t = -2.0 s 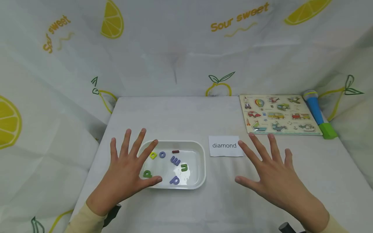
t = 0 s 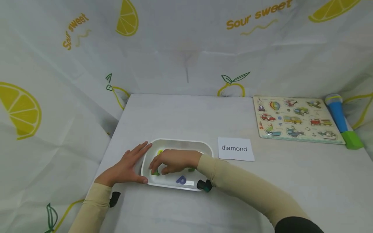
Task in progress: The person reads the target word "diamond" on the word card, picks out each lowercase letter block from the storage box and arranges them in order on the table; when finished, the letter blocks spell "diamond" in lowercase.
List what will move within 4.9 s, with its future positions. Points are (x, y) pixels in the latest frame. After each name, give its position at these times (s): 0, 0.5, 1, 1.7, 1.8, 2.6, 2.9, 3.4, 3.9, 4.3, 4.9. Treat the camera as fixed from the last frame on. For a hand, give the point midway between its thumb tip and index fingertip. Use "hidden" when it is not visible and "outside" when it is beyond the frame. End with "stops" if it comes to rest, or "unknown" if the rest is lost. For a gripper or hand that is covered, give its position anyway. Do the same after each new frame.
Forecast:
green letter d: (156, 172) (155, 172) (157, 170) (160, 167) (164, 165) (219, 163) (229, 167) (225, 172) stops
right hand: (162, 174) (163, 175) (163, 175) (163, 173) (165, 171) (220, 160) (231, 164) (226, 173) (227, 175) (226, 173) (200, 160)

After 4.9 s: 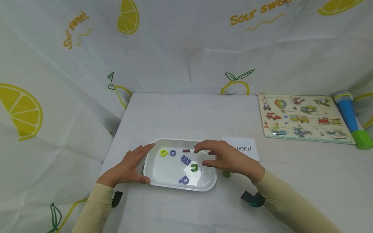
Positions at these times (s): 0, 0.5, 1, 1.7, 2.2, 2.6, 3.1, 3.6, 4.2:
dark red letter i: (186, 151) hidden hidden hidden (210, 158) (240, 167) (235, 173) stops
right hand: (203, 161) (189, 158) (189, 159) (190, 162) (211, 158) (244, 164) (238, 170) stops

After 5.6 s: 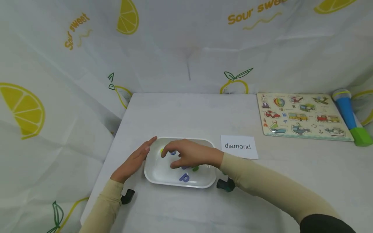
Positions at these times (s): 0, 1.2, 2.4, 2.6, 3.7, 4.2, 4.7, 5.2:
yellow letter a: (163, 151) hidden (216, 160) (232, 160) (238, 170) stops
left hand: (156, 144) (159, 161) stops
right hand: (171, 163) (165, 159) (218, 161) (235, 161) (240, 172) (240, 170) (219, 165) (188, 170)

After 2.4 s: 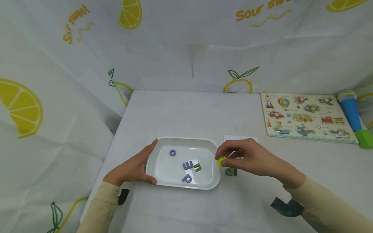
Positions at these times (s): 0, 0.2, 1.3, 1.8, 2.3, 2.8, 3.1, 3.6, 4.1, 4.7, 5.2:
yellow letter a: (222, 162) (238, 162) (242, 171) stops
purple letter m: (188, 165) (188, 165) (188, 165) (188, 165) (188, 165) (188, 165) (188, 165) (186, 169) (190, 167) (228, 159) (255, 162)
right hand: (224, 163) (241, 163) (244, 173) (244, 172) (223, 166) (191, 171) (187, 170) (187, 170) (188, 171) (229, 159) (261, 161)

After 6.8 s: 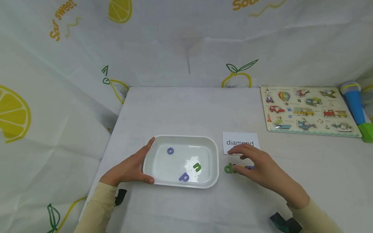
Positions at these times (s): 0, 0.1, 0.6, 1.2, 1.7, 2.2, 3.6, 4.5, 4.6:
purple letter o: (170, 151) (170, 151) (170, 151) (169, 152) (177, 148) (190, 144) (263, 169) hidden hidden
right hand: (235, 163) (226, 163) (178, 158) (171, 158) (168, 161) (191, 151) (270, 171) (234, 167) (221, 170)

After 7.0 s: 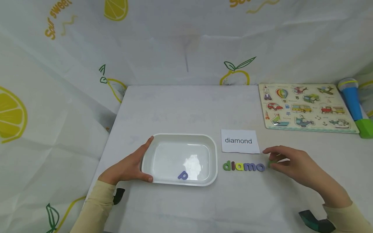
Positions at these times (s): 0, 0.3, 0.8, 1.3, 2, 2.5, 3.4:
purple letter d: (183, 175) (183, 175) (183, 175) (183, 175) (183, 175) (183, 175) (200, 162)
right hand: (272, 161) (272, 163) (273, 168) (269, 167) (194, 177) (186, 179) (200, 164)

